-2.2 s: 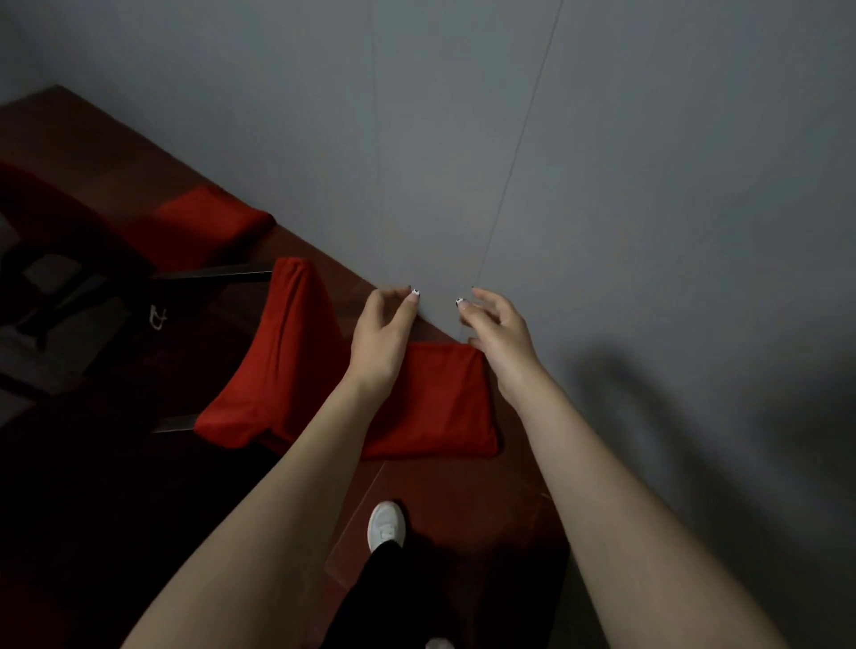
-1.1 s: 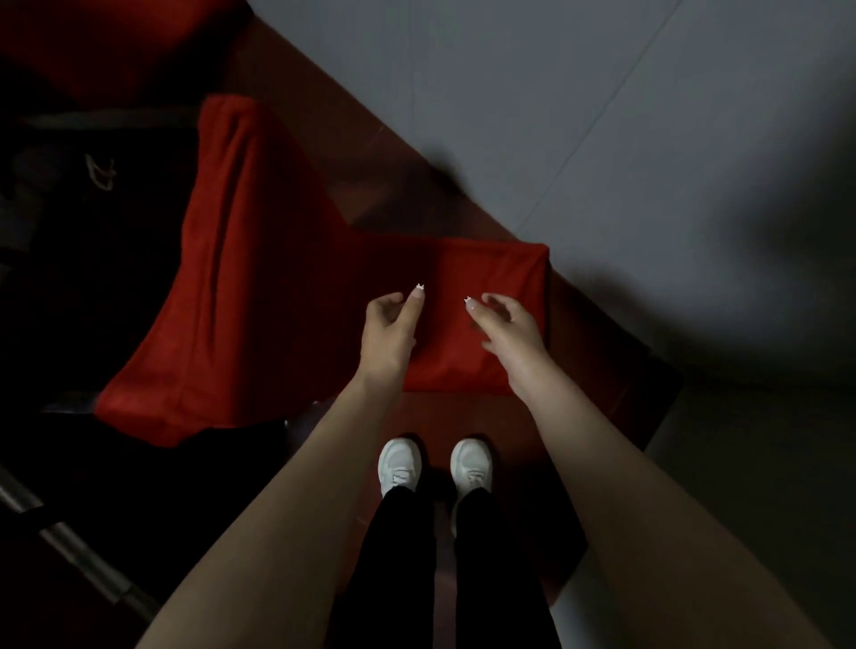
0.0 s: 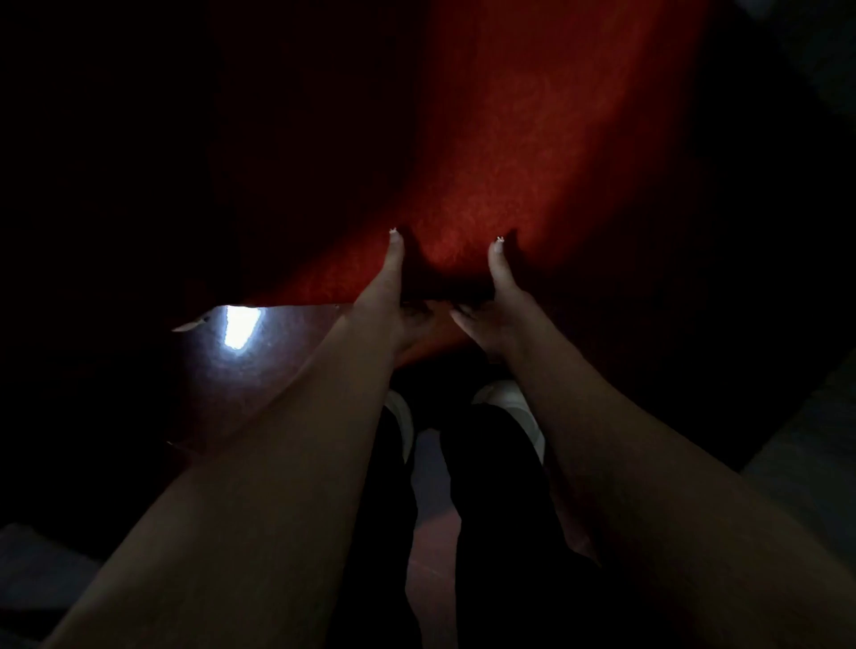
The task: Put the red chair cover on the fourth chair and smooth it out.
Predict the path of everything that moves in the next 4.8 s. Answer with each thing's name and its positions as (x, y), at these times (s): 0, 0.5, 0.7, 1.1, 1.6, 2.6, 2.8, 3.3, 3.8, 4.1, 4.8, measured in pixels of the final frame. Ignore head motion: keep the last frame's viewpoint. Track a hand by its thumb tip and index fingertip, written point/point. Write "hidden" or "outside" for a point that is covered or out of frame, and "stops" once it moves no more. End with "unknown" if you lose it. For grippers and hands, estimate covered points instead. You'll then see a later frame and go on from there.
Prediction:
chair with red cover: (281, 147) (310, 158) (312, 165) (285, 163) (196, 50) hidden hidden hidden hidden hidden hidden
left hand: (411, 225)/(421, 282) (405, 238)/(429, 265) (408, 237)/(421, 261) (394, 264)/(405, 287) (368, 208)/(362, 241) outside/(349, 135) outside/(344, 66) unknown
right hand: (491, 234)/(468, 280) (474, 237)/(468, 272) (475, 238)/(462, 273) (474, 266)/(467, 300) (510, 211)/(515, 284) (655, 54)/(640, 193) outside/(673, 153) outside unknown

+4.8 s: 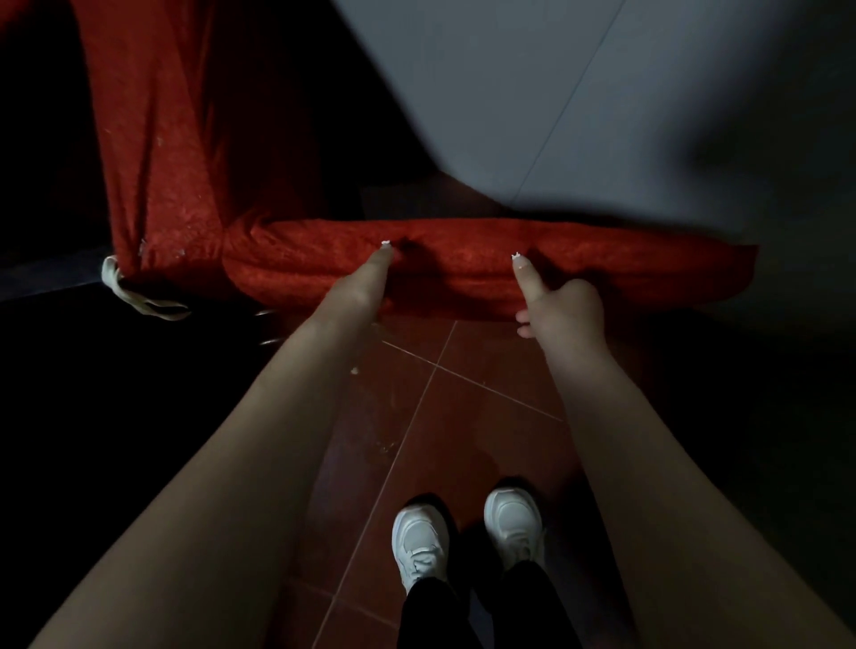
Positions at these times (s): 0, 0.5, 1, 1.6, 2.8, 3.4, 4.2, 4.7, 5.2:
chair with red cover: (274, 252) (270, 242) (269, 243) (250, 274) (280, 425) (279, 453) (309, 471) (394, 492) (479, 487)
left hand: (393, 239)/(388, 282) (426, 250)/(413, 198) (445, 250)/(407, 197) (418, 280)/(378, 262) (447, 385)/(399, 361) (453, 437)/(424, 380) (493, 455)/(469, 394) (648, 454)/(617, 391) (705, 435)/(663, 389)
right hand: (514, 251)/(529, 302) (477, 260)/(532, 196) (453, 265)/(501, 206) (446, 300)/(485, 272) (489, 352)/(499, 311) (485, 420)/(505, 376) (526, 467)/(549, 421) (696, 453)/(737, 407) (738, 426)/(730, 390)

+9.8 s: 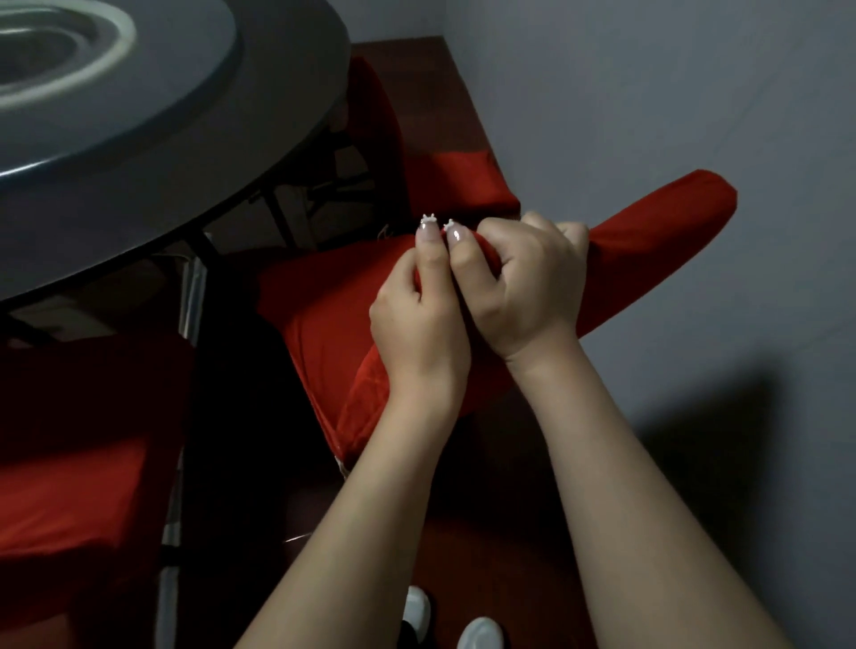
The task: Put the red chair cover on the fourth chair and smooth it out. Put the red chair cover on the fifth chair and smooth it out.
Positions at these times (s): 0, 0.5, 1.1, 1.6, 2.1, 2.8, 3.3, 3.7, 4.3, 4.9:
chair with red cover: (374, 375) (429, 392) (409, 413) (388, 417) (386, 418) (344, 333) stops
left hand: (425, 223)/(467, 276) (297, 280)/(349, 330) (208, 347)/(269, 398) (142, 397)/(211, 432) (161, 401)/(226, 417) (179, 369)/(197, 370) (319, 241)/(342, 230) (574, 175)/(562, 138) (773, 132)/(733, 81) outside
right hand: (460, 218)/(484, 276) (332, 282)/(370, 332) (241, 340)/(295, 383) (177, 392)/(231, 413) (165, 402)/(236, 392) (212, 336)/(256, 363) (446, 214)/(441, 275) (762, 154)/(706, 202) outside outside

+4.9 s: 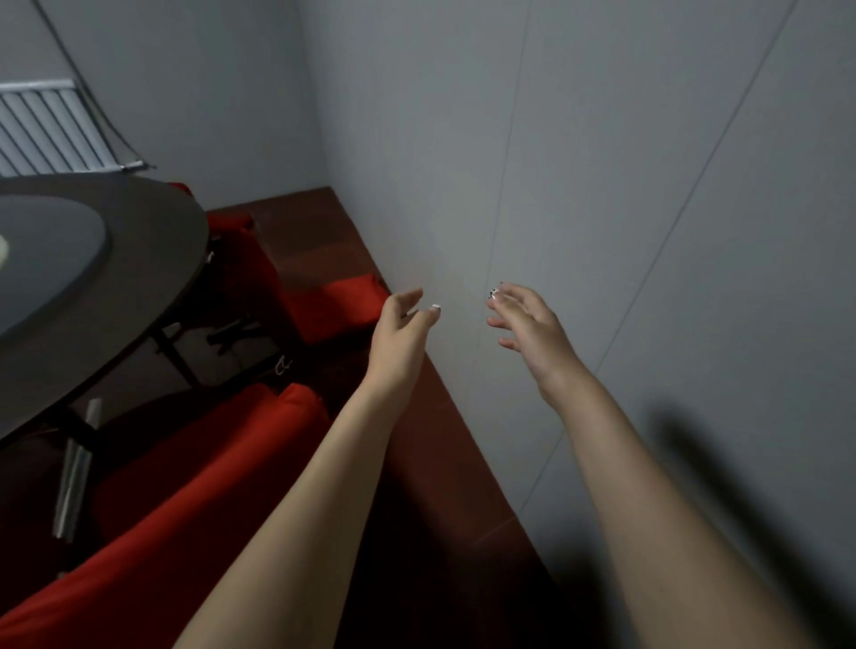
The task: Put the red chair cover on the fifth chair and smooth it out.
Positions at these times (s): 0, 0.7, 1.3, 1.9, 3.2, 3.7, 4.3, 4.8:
left hand: (435, 306)/(423, 288) (431, 223)/(420, 218) (378, 171)/(373, 171) (368, 156)/(358, 160) (310, 154)/(307, 154) (318, 182)/(318, 182) (337, 266)/(341, 270) (341, 311)/(345, 332)
right hand: (494, 291)/(493, 281) (452, 220)/(454, 215) (396, 170)/(398, 172) (375, 158)/(372, 160) (324, 155)/(324, 153) (332, 184)/(331, 181) (342, 270)/(345, 278) (350, 312)/(358, 326)

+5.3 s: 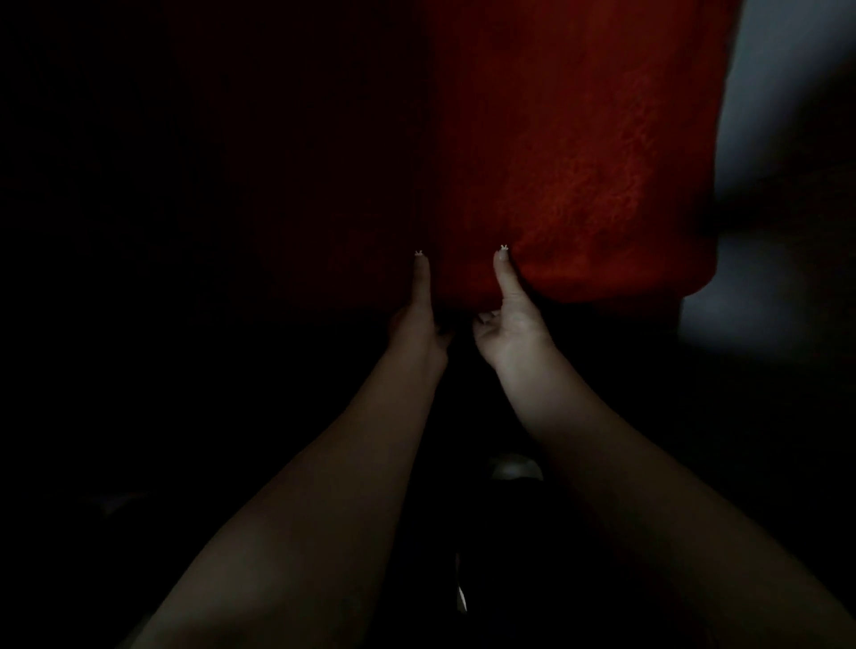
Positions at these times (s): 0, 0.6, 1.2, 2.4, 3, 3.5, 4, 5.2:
chair with red cover: (294, 154) (268, 160) (184, 79) outside hidden hidden hidden hidden
left hand: (427, 251)/(437, 276) (426, 285)/(428, 312) (480, 201)/(469, 286) unknown
right hand: (489, 247)/(484, 271) (491, 277)/(491, 308) (590, 198)/(573, 271) unknown

